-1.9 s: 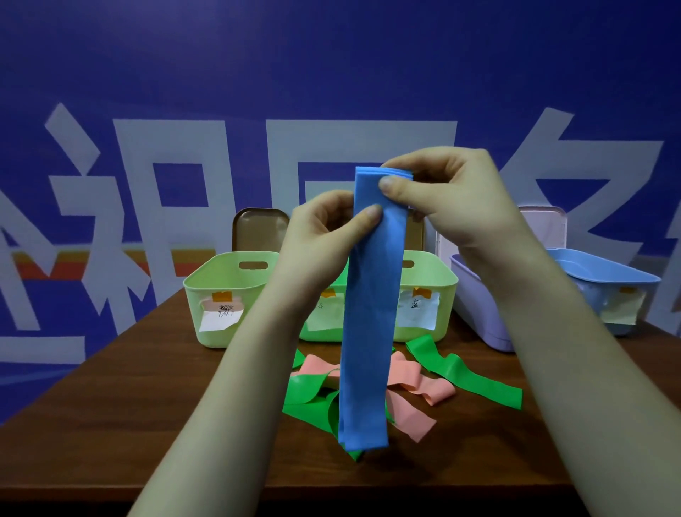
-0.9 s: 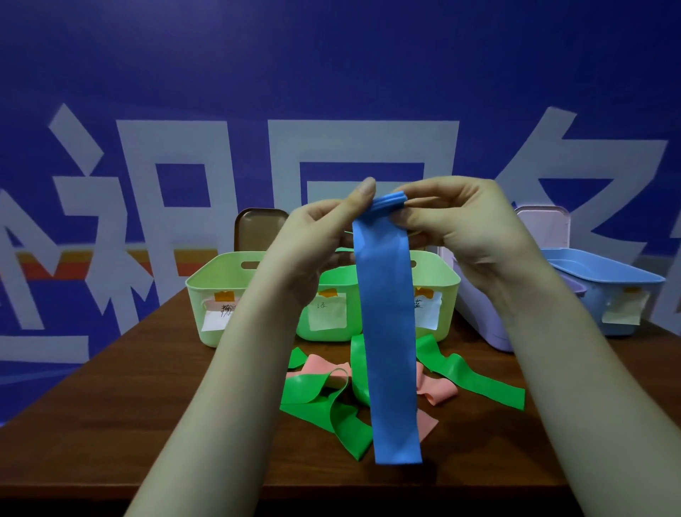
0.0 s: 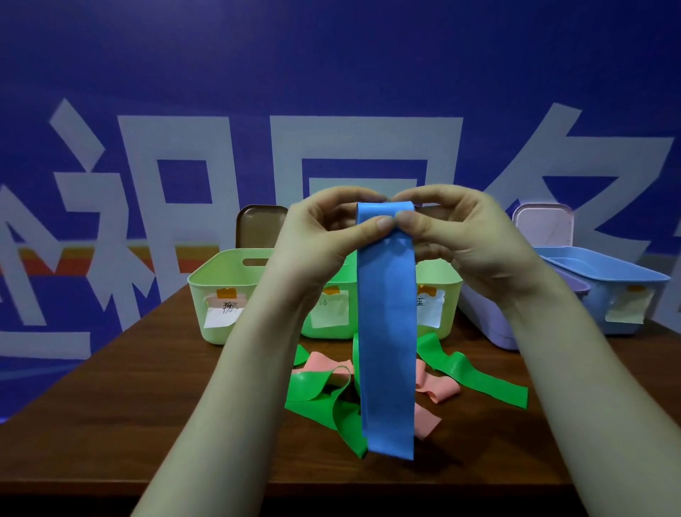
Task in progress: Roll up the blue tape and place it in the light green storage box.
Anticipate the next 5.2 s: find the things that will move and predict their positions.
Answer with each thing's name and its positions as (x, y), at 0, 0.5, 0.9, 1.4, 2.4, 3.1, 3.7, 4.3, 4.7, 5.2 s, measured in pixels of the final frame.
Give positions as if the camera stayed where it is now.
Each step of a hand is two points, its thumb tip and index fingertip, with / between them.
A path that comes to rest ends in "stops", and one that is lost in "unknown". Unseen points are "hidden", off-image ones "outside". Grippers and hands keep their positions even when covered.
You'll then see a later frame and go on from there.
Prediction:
blue elastic band bunch: (387, 325) (394, 321) (378, 318) (377, 313) (388, 306) (380, 301) (385, 301) (393, 293) (388, 276) (386, 276)
left hand: (388, 224)/(384, 201) (378, 180)/(387, 212) (379, 194)/(384, 218) (377, 227)/(375, 209) (384, 216)/(380, 201) (389, 221)/(363, 181) (392, 246)/(376, 198) (384, 220)/(377, 211) (388, 225)/(373, 199) (383, 227)/(370, 197)
right hand: (403, 218)/(390, 202) (409, 220)/(403, 191) (398, 233)/(403, 204) (406, 204)/(379, 216) (404, 234)/(401, 195) (403, 238)/(396, 192) (407, 225)/(394, 203) (401, 238)/(401, 201) (406, 241)/(399, 194) (398, 218)/(386, 200)

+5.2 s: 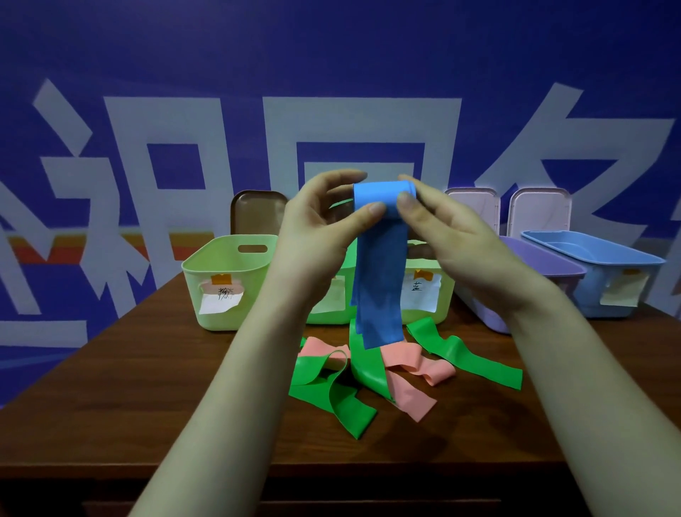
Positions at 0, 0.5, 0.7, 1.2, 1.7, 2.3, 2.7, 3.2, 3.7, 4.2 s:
blue elastic band bunch: (382, 259) (392, 258) (396, 248) (393, 245) (387, 225) (390, 212) (386, 214) (383, 211) (379, 220) (378, 230)
left hand: (379, 208)/(366, 177) (385, 232)/(372, 169) (389, 209)/(380, 178) (390, 201)/(384, 196) (386, 216)/(369, 173) (389, 201)/(367, 165) (378, 195)/(364, 186) (377, 222)/(359, 183) (373, 245)/(370, 191) (372, 240)/(357, 215)
right hand: (394, 198)/(383, 180) (409, 210)/(403, 184) (409, 218)/(407, 176) (404, 240)/(408, 191) (398, 233)/(383, 194) (405, 209)/(399, 178) (389, 240)/(398, 186) (393, 248)/(394, 192) (406, 223)/(393, 194) (400, 236)/(388, 206)

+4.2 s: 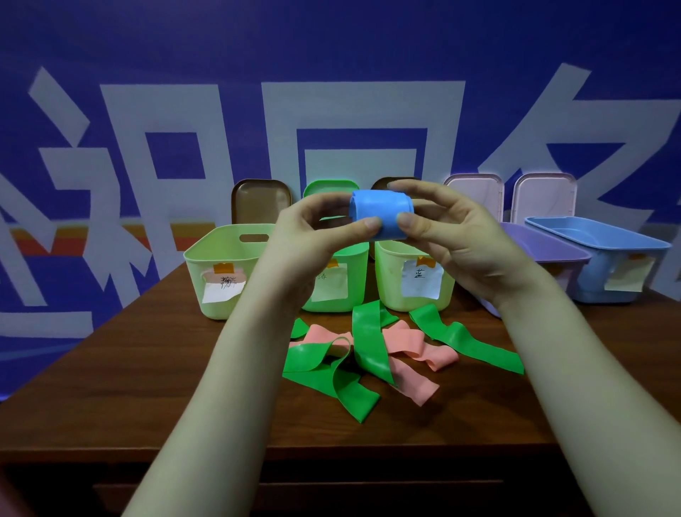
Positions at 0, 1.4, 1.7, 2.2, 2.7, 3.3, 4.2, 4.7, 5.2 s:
blue elastic band bunch: (381, 214) (381, 182) (371, 122) (381, 144) (404, 233) (403, 295) (400, 295) (402, 292) (402, 281)
left hand: (375, 224)/(359, 200) (377, 164)/(369, 159) (361, 78)/(355, 87) (371, 100)/(364, 114) (402, 198)/(396, 204) (400, 263)/(397, 268) (399, 267)/(394, 273) (391, 255)/(393, 269) (392, 232)/(397, 251)
right hand: (403, 219)/(391, 189) (386, 154)/(382, 151) (378, 76)/(374, 78) (386, 98)/(381, 106) (410, 195)/(409, 204) (409, 263)/(404, 267) (409, 262)/(403, 260) (411, 257)/(407, 253) (416, 233)/(412, 238)

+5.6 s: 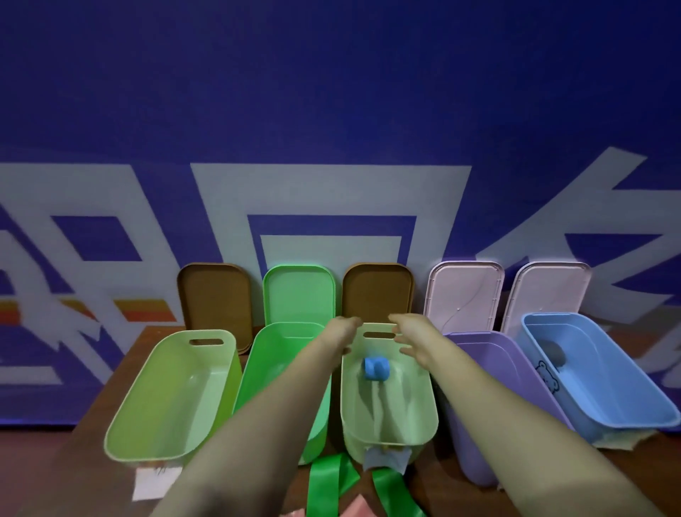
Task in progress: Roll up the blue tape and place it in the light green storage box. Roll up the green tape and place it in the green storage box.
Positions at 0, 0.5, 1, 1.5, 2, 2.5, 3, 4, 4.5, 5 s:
left hand: (362, 321)/(361, 328) (296, 322)/(299, 316) (271, 401)/(274, 390) (305, 411)/(305, 395) (309, 496)/(309, 474) outside outside outside outside outside
right hand: (387, 317)/(389, 318) (347, 316)/(347, 305) (301, 404)/(308, 382) (323, 420)/(327, 402) (325, 507)/(328, 474) outside outside outside outside outside

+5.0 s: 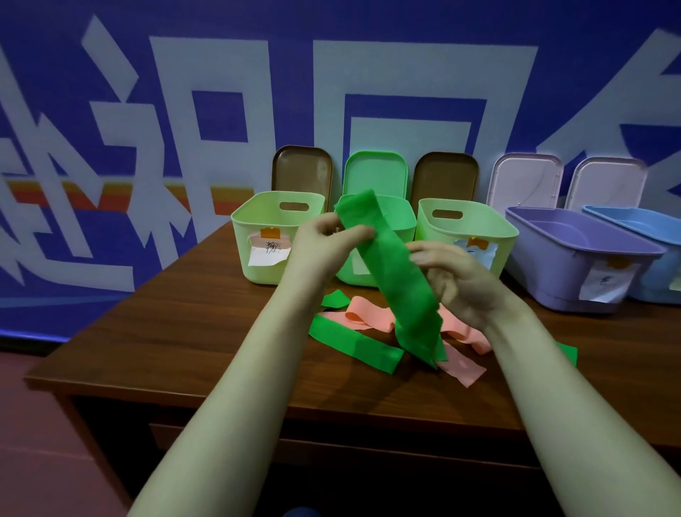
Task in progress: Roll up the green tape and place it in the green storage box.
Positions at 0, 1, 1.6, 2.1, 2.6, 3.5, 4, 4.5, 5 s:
green elastic band: (396, 275) (324, 340) (330, 352) (332, 329) (306, 307) (328, 322) (326, 327) (323, 332) (311, 339)
green elastic band: (431, 350) (431, 350) (401, 332) (430, 237) (343, 305) (339, 314) (340, 309) (333, 330) (313, 338)
left hand: (371, 230)/(367, 231) (326, 252)/(334, 242) (329, 253)/(346, 255) (319, 221)/(339, 215) (302, 176)/(326, 170) (284, 173)/(350, 188) unknown
right hand: (403, 265)/(391, 251) (369, 313)/(364, 318) (404, 334)/(396, 336) (449, 176)/(442, 168) (366, 159)/(358, 147) (333, 188)/(342, 183) (343, 185)/(353, 164) (344, 198)/(335, 192) (386, 332)/(381, 330)

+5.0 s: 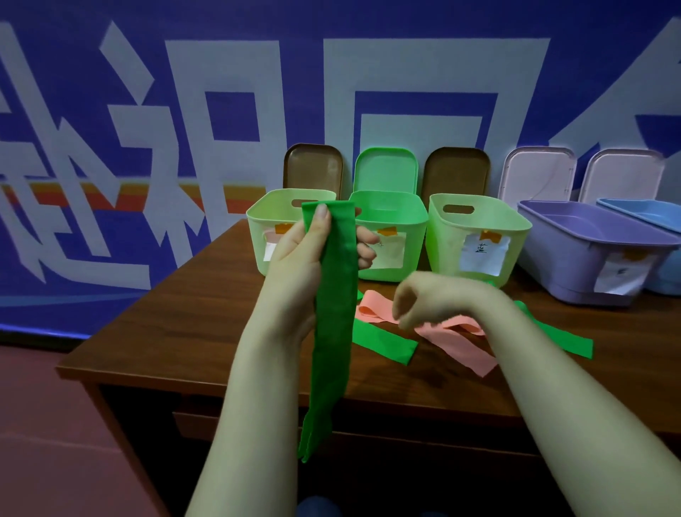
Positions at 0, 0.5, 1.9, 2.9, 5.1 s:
green elastic band: (329, 328) (329, 330) (326, 310) (342, 306) (421, 335)
green elastic band: (336, 322) (337, 324) (331, 310) (345, 302) (424, 332)
green elastic band: (383, 342) (383, 342) (374, 328) (353, 292) (451, 334)
green elastic band: (553, 335) (553, 335) (553, 335) (553, 335) (524, 318)
left hand: (326, 208)/(357, 214) (322, 209)/(355, 213) (295, 155)/(357, 178) (304, 164)/(377, 175) (416, 203)/(450, 211)
right hand: (400, 323)/(396, 321) (414, 337)/(406, 332) (353, 180)/(349, 165) (346, 171)/(346, 166) (583, 348)/(597, 339)

